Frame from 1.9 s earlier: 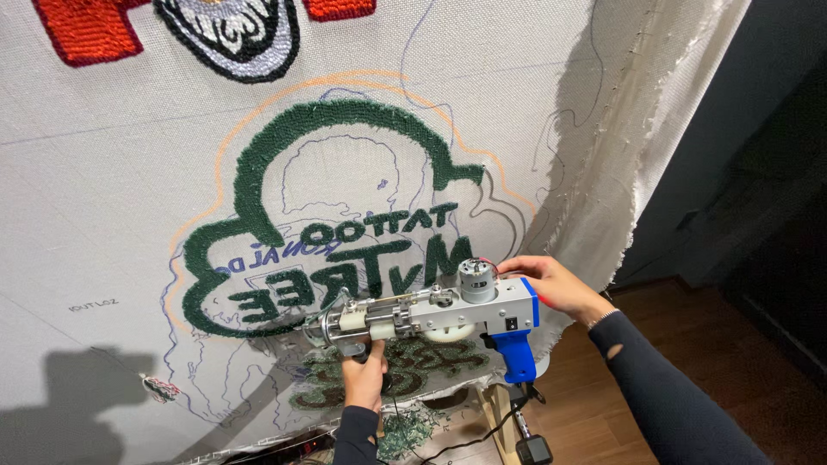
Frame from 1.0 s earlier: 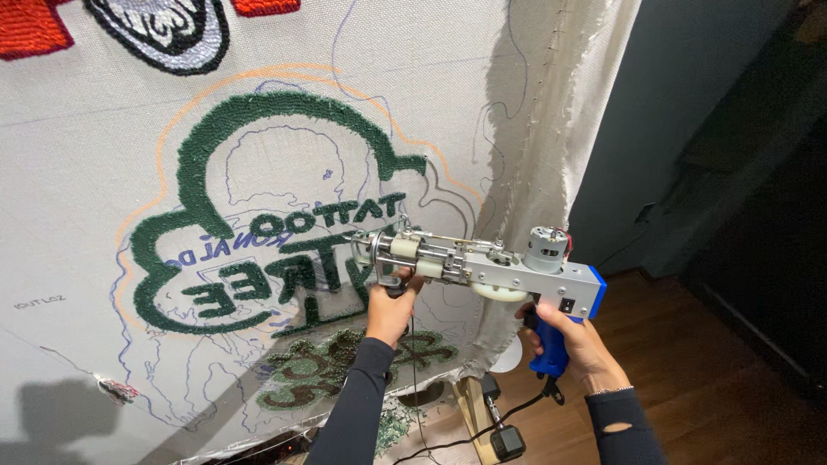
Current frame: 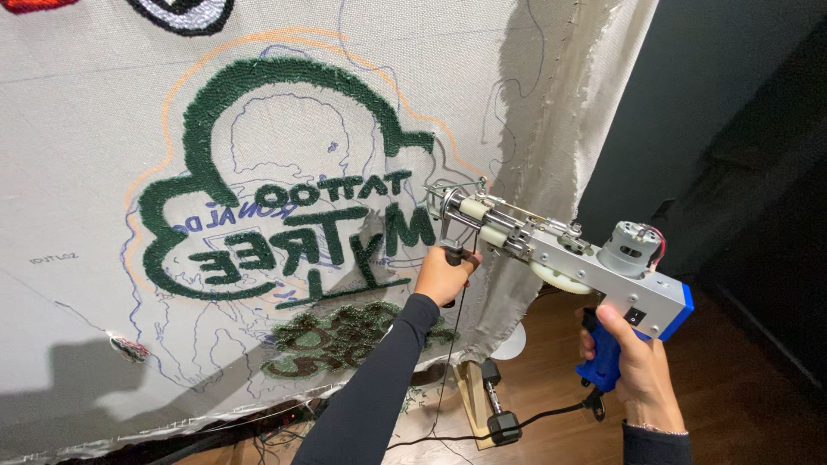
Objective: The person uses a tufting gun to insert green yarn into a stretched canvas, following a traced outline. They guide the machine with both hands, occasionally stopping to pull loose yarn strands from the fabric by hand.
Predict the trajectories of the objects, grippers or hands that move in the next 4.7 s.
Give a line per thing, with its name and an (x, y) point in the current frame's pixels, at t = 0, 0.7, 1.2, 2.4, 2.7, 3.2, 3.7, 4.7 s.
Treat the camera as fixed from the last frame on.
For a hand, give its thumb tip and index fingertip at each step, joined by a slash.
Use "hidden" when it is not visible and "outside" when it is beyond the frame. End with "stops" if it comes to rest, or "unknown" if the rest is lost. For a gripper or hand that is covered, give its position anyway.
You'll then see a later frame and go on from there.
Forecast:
silver tufting gun with blue handle: (575, 267) (575, 253) (568, 245) (531, 234) (528, 235) (540, 228) (573, 239) (565, 248)
left hand: (481, 257)/(475, 262) (485, 237)/(480, 245) (480, 234)/(480, 240) (475, 209)/(465, 213) (474, 205)/(467, 206) (481, 195)/(468, 196) (490, 209)/(491, 208) (485, 235)/(480, 242)
right hand: (603, 308)/(597, 298) (593, 295)/(594, 287) (585, 284)/(587, 277) (523, 273)/(521, 276) (521, 271)/(520, 281) (529, 264)/(526, 275) (576, 291)/(555, 287) (575, 297)/(551, 298)

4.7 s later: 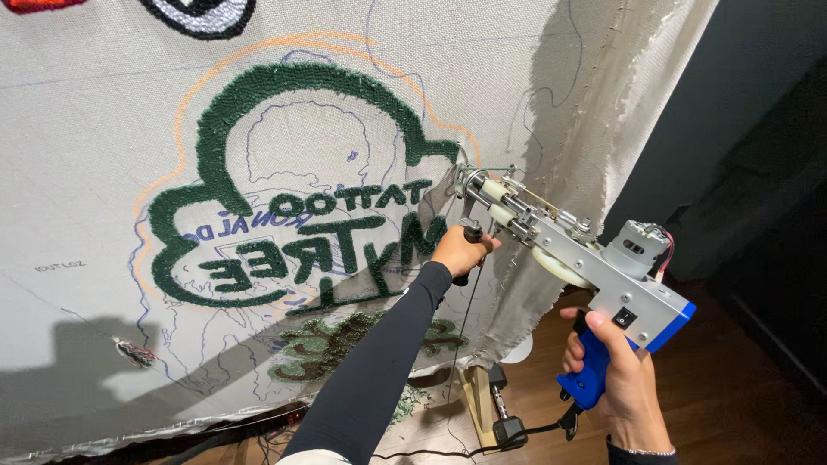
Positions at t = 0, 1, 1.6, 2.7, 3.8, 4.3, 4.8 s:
silver tufting gun with blue handle: (581, 261) (549, 246) (565, 241) (581, 265) (559, 252) (560, 247) (569, 243)
left hand: (496, 243)/(491, 249) (488, 213)/(481, 217) (495, 209)/(488, 208) (500, 245)/(498, 250) (491, 225)/(486, 226) (492, 216)/(489, 214) (497, 214)/(493, 210)
right hand: (594, 316)/(567, 314) (546, 287)/(540, 297) (561, 286)/(548, 292) (598, 320)/(569, 321) (559, 297)/(540, 304) (557, 292)/(545, 301) (570, 293)/(553, 294)

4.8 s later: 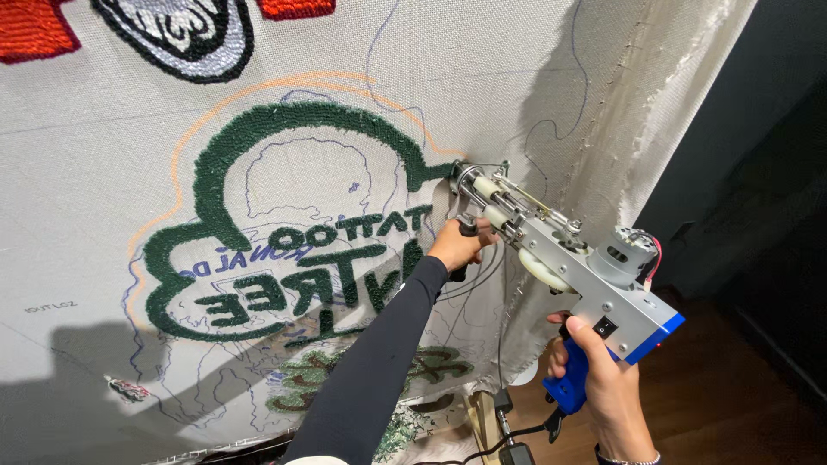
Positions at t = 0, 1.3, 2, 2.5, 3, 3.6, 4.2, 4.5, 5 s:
silver tufting gun with blue handle: (569, 269) (579, 293) (551, 281) (551, 275) (564, 271) (612, 293) (578, 299) (578, 303) (561, 321)
left hand: (496, 238)/(491, 233) (501, 271)/(493, 275) (488, 251)/(485, 251) (487, 241)/(483, 238) (494, 237)/(490, 229) (514, 250)/(518, 253) (501, 272)/(498, 276) (504, 275)/(498, 280) (488, 295)/(486, 300)
right hand: (571, 323)/(554, 322) (591, 351)/(563, 348) (552, 328)/(538, 333) (548, 319)/(539, 329) (564, 323)/(548, 328) (627, 362)/(595, 347) (591, 359)/(566, 353) (590, 360)/(566, 355) (576, 377)/(550, 373)

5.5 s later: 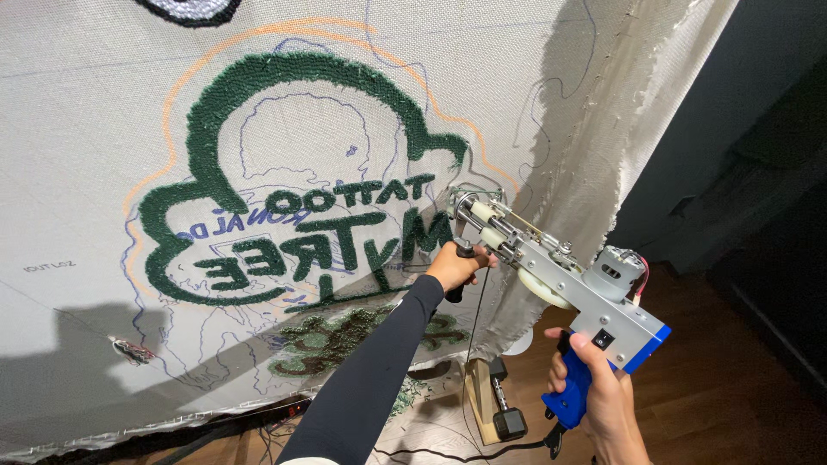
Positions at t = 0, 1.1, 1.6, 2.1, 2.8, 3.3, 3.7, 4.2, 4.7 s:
silver tufting gun with blue handle: (565, 284) (520, 269) (526, 267) (525, 261) (530, 260) (538, 258) (534, 258) stops
left hand: (492, 260)/(489, 264) (461, 234)/(463, 232) (457, 228)/(445, 242) (459, 227)/(441, 245) (461, 222)/(451, 240) (468, 219)/(467, 227) (468, 220)/(473, 220) (469, 217)/(472, 223) (468, 214)/(476, 216)
right hand: (578, 339)/(551, 335) (517, 311)/(506, 313) (527, 307)/(504, 317) (532, 304)/(506, 315) (533, 305)/(511, 313) (538, 305)/(522, 311) (533, 307)/(529, 311) (532, 307)/(528, 311) (528, 305)/(528, 319)

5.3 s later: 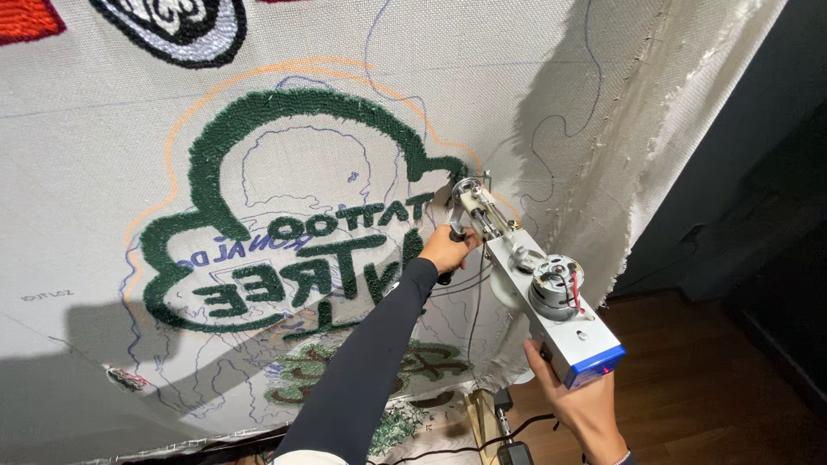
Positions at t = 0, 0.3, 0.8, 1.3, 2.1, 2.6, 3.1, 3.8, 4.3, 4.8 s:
silver tufting gun with blue handle: (536, 282) (548, 289) (649, 325) (642, 318) (645, 324) (633, 321) (633, 320) (636, 320) (634, 320) (641, 324)
left hand: (479, 239)/(479, 243) (490, 252)/(482, 257) (535, 270)/(538, 269) (463, 201)/(449, 185) (463, 199)/(452, 191) (457, 200)/(448, 191) (459, 202)/(447, 193) (442, 201)/(435, 198) (451, 198)/(452, 190) (452, 222)/(447, 208)
right hand: (526, 348)/(537, 343) (547, 363)/(558, 355) (675, 391)/(630, 356) (669, 394)/(625, 358) (668, 397)/(626, 367) (658, 391)/(617, 365) (655, 390)/(614, 365) (661, 392)/(619, 364) (661, 395)/(619, 367) (665, 399)/(623, 372)

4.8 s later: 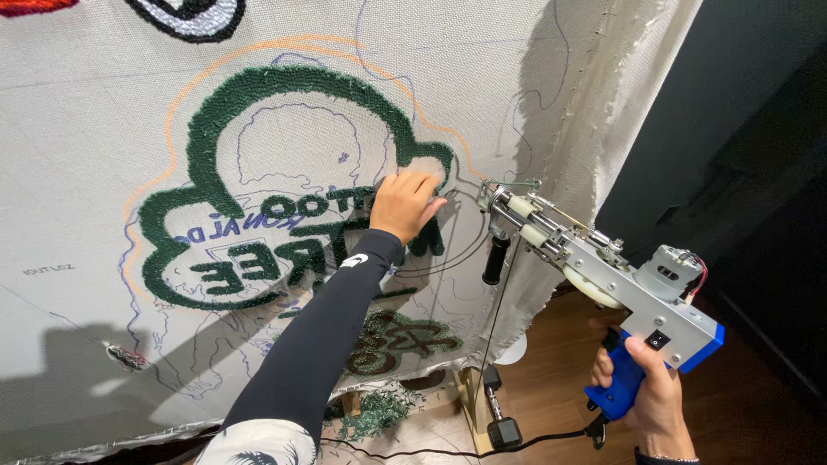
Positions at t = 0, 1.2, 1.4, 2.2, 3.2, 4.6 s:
silver tufting gun with blue handle: (610, 280) (592, 291) (594, 292) (589, 291) (569, 286) (543, 278)
left hand: (440, 197)/(435, 184) (442, 196)/(434, 196) (438, 199)/(433, 202) (448, 200)/(437, 202) (491, 268)/(490, 264) (482, 264)/(477, 261)
right hand: (631, 341)/(596, 325) (616, 352)/(583, 336) (616, 352)/(583, 335) (611, 351)/(579, 337) (591, 344)/(562, 333) (552, 325)/(541, 319)

